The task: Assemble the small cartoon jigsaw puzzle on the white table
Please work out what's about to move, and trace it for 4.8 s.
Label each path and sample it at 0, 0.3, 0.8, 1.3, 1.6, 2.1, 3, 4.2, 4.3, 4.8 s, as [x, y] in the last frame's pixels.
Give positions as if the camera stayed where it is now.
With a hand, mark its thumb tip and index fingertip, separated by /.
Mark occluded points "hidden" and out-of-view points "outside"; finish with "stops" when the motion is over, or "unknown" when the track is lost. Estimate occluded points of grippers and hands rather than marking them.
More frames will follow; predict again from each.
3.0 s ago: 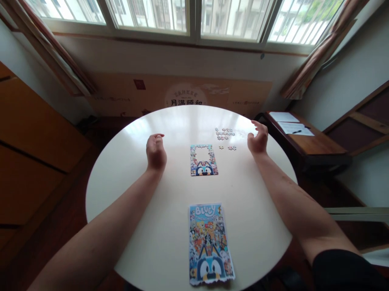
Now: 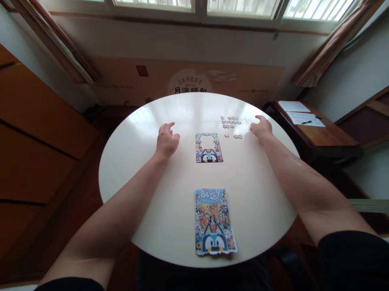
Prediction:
small jigsaw piece: [224, 127] [224, 127] [224, 127] [224, 127] [224, 127] [223, 127] [221, 126] [205, 146] stops
left hand: [176, 136]/[175, 123] [180, 138]/[179, 127] [177, 135]/[182, 131] [169, 134]/[174, 132] [169, 133]/[173, 132] [169, 133]/[173, 133] [171, 134]/[176, 134] [201, 150]/[205, 147] stops
right hand: [253, 126]/[256, 116] [252, 125]/[254, 117] [252, 124]/[250, 118] [245, 124]/[241, 119] [238, 121]/[232, 118] [224, 127]/[221, 125] [223, 128]/[221, 127] [207, 144]/[209, 146] stops

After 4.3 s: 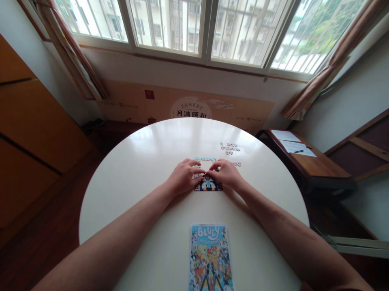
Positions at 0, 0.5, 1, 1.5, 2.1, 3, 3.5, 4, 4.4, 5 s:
left hand: [202, 178]/[206, 175] [202, 177]/[205, 174] [203, 178]/[206, 176] [206, 180]/[208, 177] [202, 180]/[206, 177] [193, 172]/[190, 160] stops
right hand: [208, 171]/[210, 173] [208, 170]/[210, 173] [213, 176]/[209, 177] [214, 178]/[212, 180] [212, 177]/[211, 181] [234, 151]/[230, 149] [243, 147]/[239, 144] [233, 148]/[233, 148] stops

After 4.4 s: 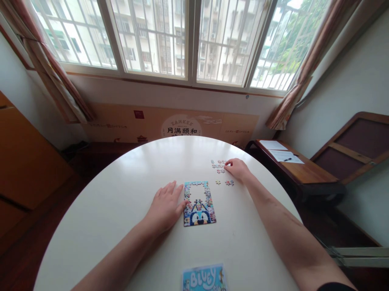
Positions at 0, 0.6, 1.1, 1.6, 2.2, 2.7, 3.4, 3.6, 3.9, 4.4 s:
small light-blue jigsaw piece: [226, 167] [226, 167] [225, 162] [203, 180] [207, 182] [203, 188] stops
left hand: [185, 200]/[182, 187] [185, 200]/[182, 187] [185, 197]/[184, 187] [184, 194]/[187, 191] [184, 195]/[187, 191] [188, 201]/[193, 192] stops
right hand: [226, 167]/[225, 166] [226, 168]/[226, 167] [224, 164]/[224, 164] [206, 185]/[199, 179] [207, 182]/[202, 178] [206, 189]/[202, 187] [204, 187]/[201, 187] [206, 186]/[202, 185] [213, 183]/[205, 181] [209, 187]/[204, 190]

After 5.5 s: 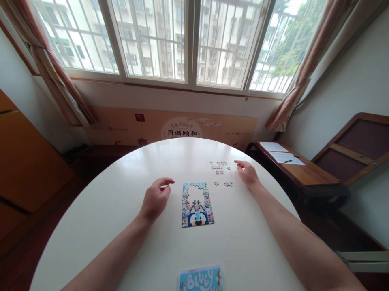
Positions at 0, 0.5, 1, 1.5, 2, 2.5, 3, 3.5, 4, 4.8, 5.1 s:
small light-blue jigsaw piece: [226, 163] [226, 163] [228, 165] [212, 168] [198, 186] stops
left hand: [169, 187]/[174, 183] [166, 186]/[170, 184] [169, 187]/[174, 184] [173, 190]/[180, 187] [183, 196]/[185, 192] [183, 196]/[185, 192] [182, 195]/[188, 189] [189, 190]/[195, 186] [185, 194]/[195, 189] [194, 193]/[195, 187] [190, 186]/[192, 178]
right hand: [240, 167]/[234, 162] [231, 165]/[229, 163] [229, 167]/[230, 164] [214, 169]/[213, 166] [199, 185]/[199, 185] [198, 187]/[198, 187] [206, 179]/[205, 181] [201, 191]/[197, 189] [199, 190]/[196, 189] [209, 177]/[204, 172] [222, 166]/[218, 165]

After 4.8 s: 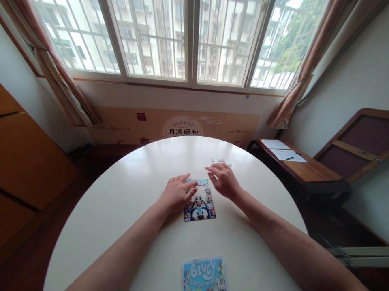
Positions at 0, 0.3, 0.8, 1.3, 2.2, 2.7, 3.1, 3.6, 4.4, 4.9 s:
small light-blue jigsaw piece: [219, 165] [219, 165] [219, 165] [217, 165] [193, 179] [191, 181] [191, 182] [191, 186] stops
left hand: [196, 189]/[197, 183] [192, 182]/[194, 175] [180, 174]/[184, 169] [180, 174]/[184, 170] [187, 183]/[189, 181] [189, 182]/[190, 182] [187, 183]/[190, 182] [189, 185]/[191, 186] [185, 183]/[188, 180] [187, 186]/[189, 183]
right hand: [210, 173]/[205, 169] [223, 163]/[219, 162] [216, 164]/[218, 163] [214, 163]/[217, 163] [193, 178]/[194, 177] [192, 180]/[194, 181] [194, 182]/[193, 177] [195, 188]/[191, 189] stops

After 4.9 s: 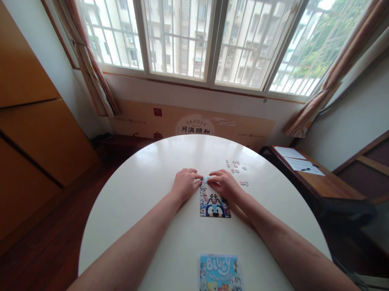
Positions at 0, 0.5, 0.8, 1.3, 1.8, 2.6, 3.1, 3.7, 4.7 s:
small jigsaw piece: [227, 161] [227, 161] [227, 161] [227, 161] [227, 161] [227, 161] [227, 161] [226, 161] [209, 181]
left hand: [201, 181]/[203, 179] [200, 181]/[207, 177] [204, 185]/[208, 179] [202, 183]/[208, 180] [200, 180]/[207, 177] [199, 181]/[206, 179] [194, 176]/[201, 174] [192, 176]/[198, 175] [202, 181]/[201, 181]
right hand: [209, 183]/[205, 183] [250, 159]/[243, 155] [270, 159]/[263, 155] [259, 167]/[253, 162] [253, 169]/[246, 165] [252, 169]/[245, 165] [252, 168]/[247, 165] [228, 161]/[230, 161] [210, 182]/[208, 182]

